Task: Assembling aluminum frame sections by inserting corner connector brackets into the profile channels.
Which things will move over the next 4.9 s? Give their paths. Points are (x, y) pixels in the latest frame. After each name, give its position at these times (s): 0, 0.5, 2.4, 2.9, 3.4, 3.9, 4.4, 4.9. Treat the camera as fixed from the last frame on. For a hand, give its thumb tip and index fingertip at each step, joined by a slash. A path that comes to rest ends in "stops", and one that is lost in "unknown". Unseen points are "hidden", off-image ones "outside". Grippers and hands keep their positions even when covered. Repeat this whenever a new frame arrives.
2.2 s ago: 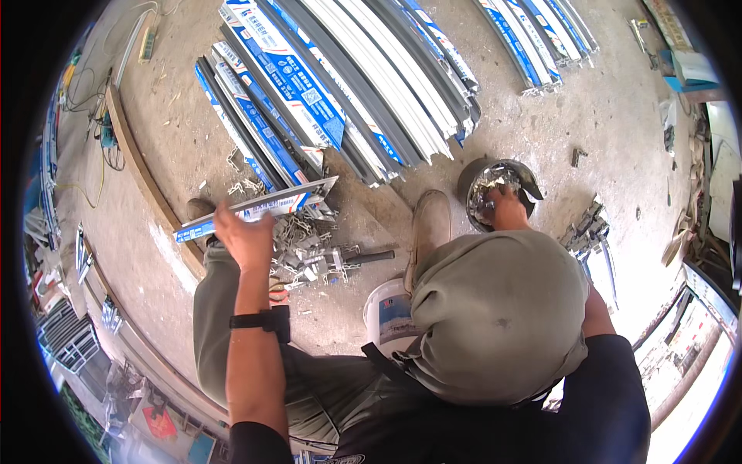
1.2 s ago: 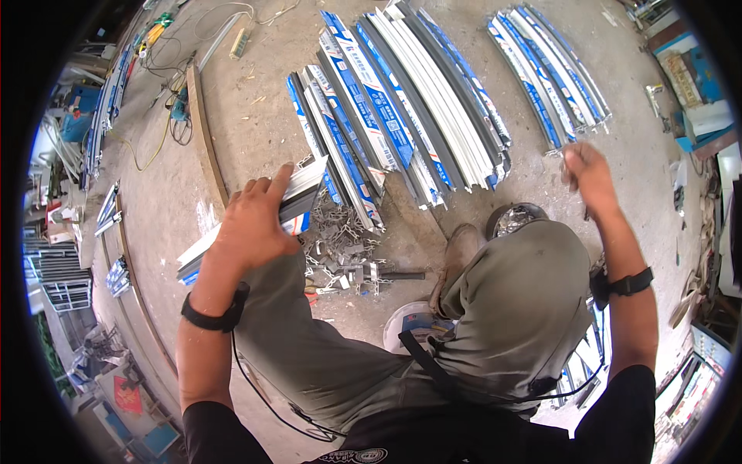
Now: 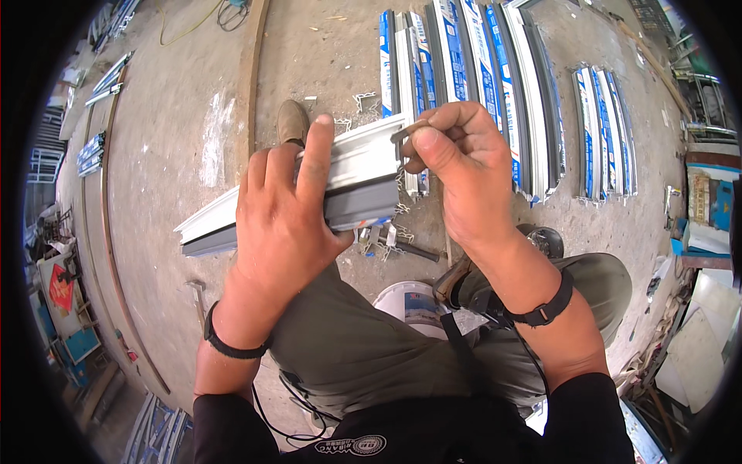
aluminum frame profile with blue-white film: (299, 193) (318, 188) (356, 171) (352, 176) (350, 188) (351, 191) (335, 179) (311, 206)
flat steel corner plate: (406, 132) (437, 132) (440, 132) (439, 141) (440, 155) (442, 157) (443, 123) (412, 151)
left hand: (336, 214)/(329, 114) (346, 216)/(350, 113) (327, 234)/(360, 120) (320, 245)/(353, 129) (317, 250)/(366, 140) (317, 256)/(361, 141) (312, 238)/(347, 128) (315, 254)/(327, 141)
right hand: (420, 129)/(428, 121) (442, 135)/(451, 128) (468, 137)/(466, 131) (469, 141)/(462, 137) (466, 151)/(464, 149) (470, 153)/(461, 149) (459, 131)/(466, 118) (427, 158)/(433, 148)

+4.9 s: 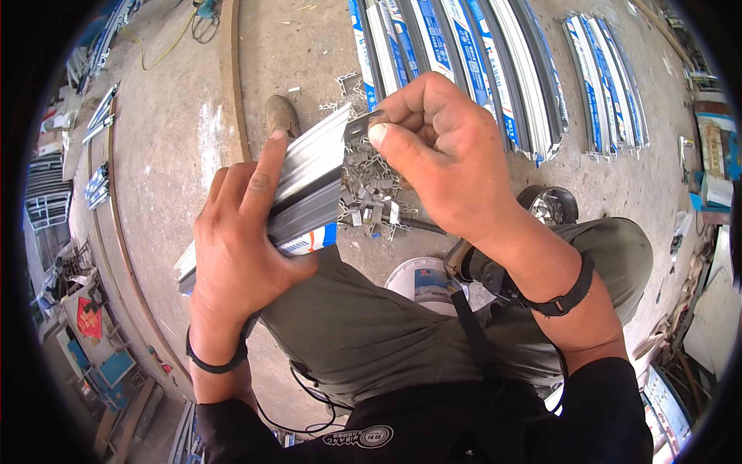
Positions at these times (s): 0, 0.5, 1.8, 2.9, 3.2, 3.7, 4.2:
aluminum frame profile with blue-white film: (278, 200) (276, 218) (278, 220) (287, 199) (222, 181) (212, 207) (215, 239)
flat steel corner plate: (364, 125) (365, 137) (373, 137) (328, 132) (246, 115) (239, 135) (247, 156)
left hand: (293, 246)/(281, 133) (299, 241)/(262, 151) (306, 248)/(276, 153) (285, 235)/(279, 135) (241, 235)/(219, 185) (214, 262)/(205, 208) (220, 292)/(223, 226)
right hand: (380, 129)/(388, 117) (380, 143)/(393, 134) (380, 140)/(395, 131) (347, 129)/(350, 130) (381, 172)/(380, 170) (394, 204)/(398, 195) (362, 80)/(368, 60)

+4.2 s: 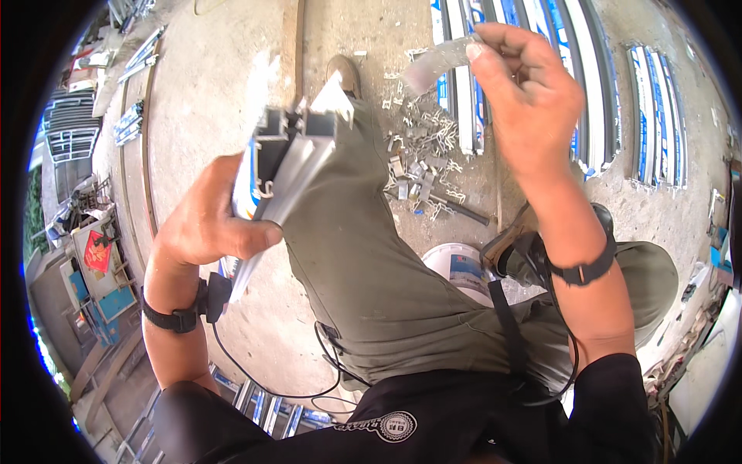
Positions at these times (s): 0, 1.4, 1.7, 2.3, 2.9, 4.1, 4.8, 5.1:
aluminum frame profile with blue-white film: (276, 176) (311, 220) (318, 219) (314, 220) (252, 248) (217, 269) (306, 225) (319, 217)
flat steel corner plate: (333, 95) hidden hidden (348, 94) hidden hidden (347, 111) hidden
wide aluminum corner bracket: (441, 63) (396, 109) (382, 118) (372, 126) (251, 157) (149, 236) (369, 167) (396, 161)
left hand: (273, 235)/(284, 165) (332, 243)/(335, 187) (335, 238)/(333, 186) (338, 256)/(303, 166) (280, 308)/(272, 286) (270, 321)/(260, 297) (296, 306)/(277, 269) (273, 294)/(272, 262)
right hand: (475, 52)/(482, 36) (446, 126)/(442, 73) (418, 130)/(416, 113) (387, 144)/(375, 114) (436, 98)/(432, 88) (447, 199)/(457, 191) (466, 192)/(467, 187) (465, 70)/(433, 39)

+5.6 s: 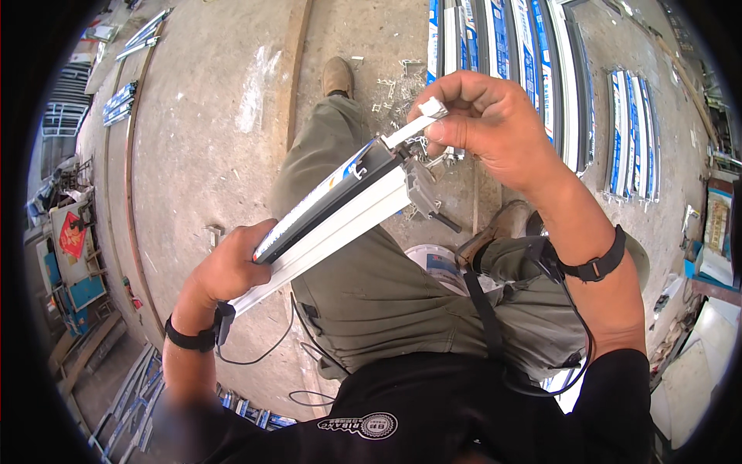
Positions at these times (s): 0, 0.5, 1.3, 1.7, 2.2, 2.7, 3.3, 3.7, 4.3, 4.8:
aluminum frame profile with blue-white film: (327, 220) (324, 216) (332, 214) (311, 138) (452, 111) (401, 85) (335, 67) (328, 83) stops
flat steel corner plate: hidden hidden hidden hidden hidden hidden (444, 119) (421, 116) (407, 139) (421, 134)
wide aluminum corner bracket: (421, 188) (414, 186) (430, 190) (460, 22) (610, 32) hidden hidden hidden hidden hidden
narrow aluminum corner bracket: (420, 119) (424, 121) (415, 148) outside (597, 5) hidden hidden hidden hidden hidden
left hand: (267, 270)/(285, 236) (263, 265)/(291, 229) (274, 261)/(296, 230) (279, 212)/(277, 170) (330, 319)/(333, 222) (392, 189)/(395, 149) (348, 52)/(370, 58) (323, 58)/(344, 61) (318, 59)/(336, 61) (315, 59)/(336, 60)
right hand: (428, 126)/(415, 103) (430, 131)/(420, 110) (447, 135)/(415, 115) (432, 150)/(427, 128) (520, 72)/(461, 88) (522, 81)/(498, 62) (444, 129)/(429, 88) (415, 125)/(409, 92) (413, 140)/(414, 138) (427, 131)/(420, 131)

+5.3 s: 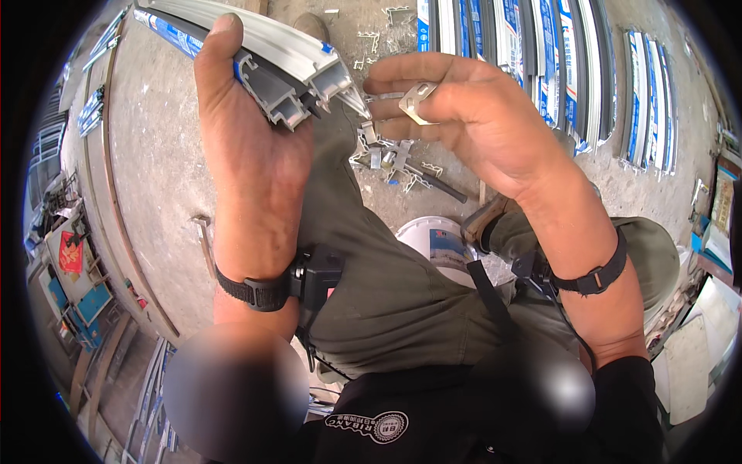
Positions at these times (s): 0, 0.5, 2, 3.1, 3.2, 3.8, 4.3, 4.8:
aluminum frame profile with blue-white film: (255, 58) (220, 50) (276, 46) (272, 42) (273, 42) (283, 54) (212, 92) (188, 104)
flat steel corner plate: (417, 103) (414, 106) (409, 99) (368, 95) (368, 95) (374, 78) (294, 118) (261, 149)
left hand: (220, 27)/(262, 14) (223, 45)/(263, 38) (239, 13)/(283, 7) (239, 8)/(283, 2) (237, 9)/(281, 2) (235, 21)/(277, 9) (153, 89)/(217, 47) (169, 88)/(217, 78)
right hand: (415, 98)/(379, 77) (415, 103)/(384, 98) (418, 112)/(407, 80) (394, 104)/(385, 77) (392, 106)/(386, 78) (367, 100)/(372, 53) (423, 151)/(422, 143) (424, 186)/(432, 172)

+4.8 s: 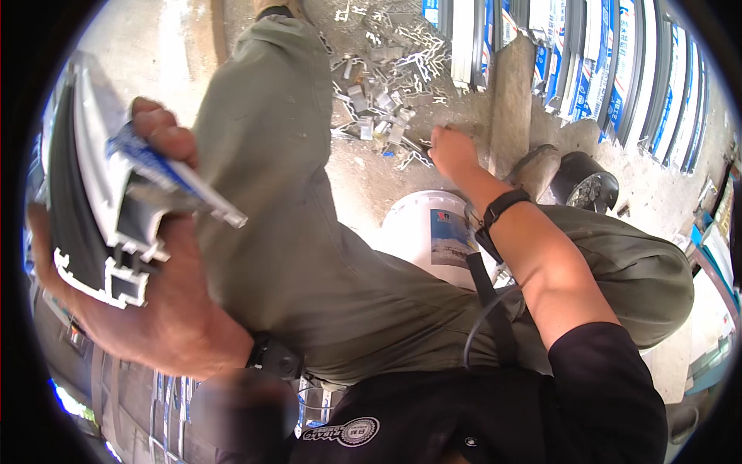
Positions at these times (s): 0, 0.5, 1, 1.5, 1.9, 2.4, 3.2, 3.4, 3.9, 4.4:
aluminum frame profile with blue-white film: (99, 186) (121, 121) (105, 138) (99, 137) (95, 132) (98, 195) (91, 145) (74, 164) (68, 170) (66, 162)
flat steel corner plate: (215, 202) (290, 116) (296, 122) (292, 102) (252, 134) (218, 167) (266, 96) hidden hidden hidden
narrow aluminum corner bracket: hidden (393, 46) (292, 267) (172, 301) (90, 270) (87, 292) (152, 147) (156, 150) (161, 138) (175, 140)
wide aluminum corner bracket: hidden hidden hidden hidden hidden hidden outside (258, 96) (287, 50) (262, 66)
left hand: (64, 198)/(130, 111) (56, 150)/(104, 62) (50, 163)/(94, 67) (47, 172)/(105, 70) (49, 164)/(105, 53) (56, 236)/(86, 117) (50, 179)/(84, 90) unknown
right hand: (432, 150)/(442, 134) (416, 53)/(436, 37) (323, 275)/(354, 239) (179, 280)/(100, 109) (175, 347)/(172, 21) (431, 112)/(437, 86) (348, 74)/outside (241, 215)/(330, 56) (265, 135)/(373, 45) (247, 148)/(343, 45)

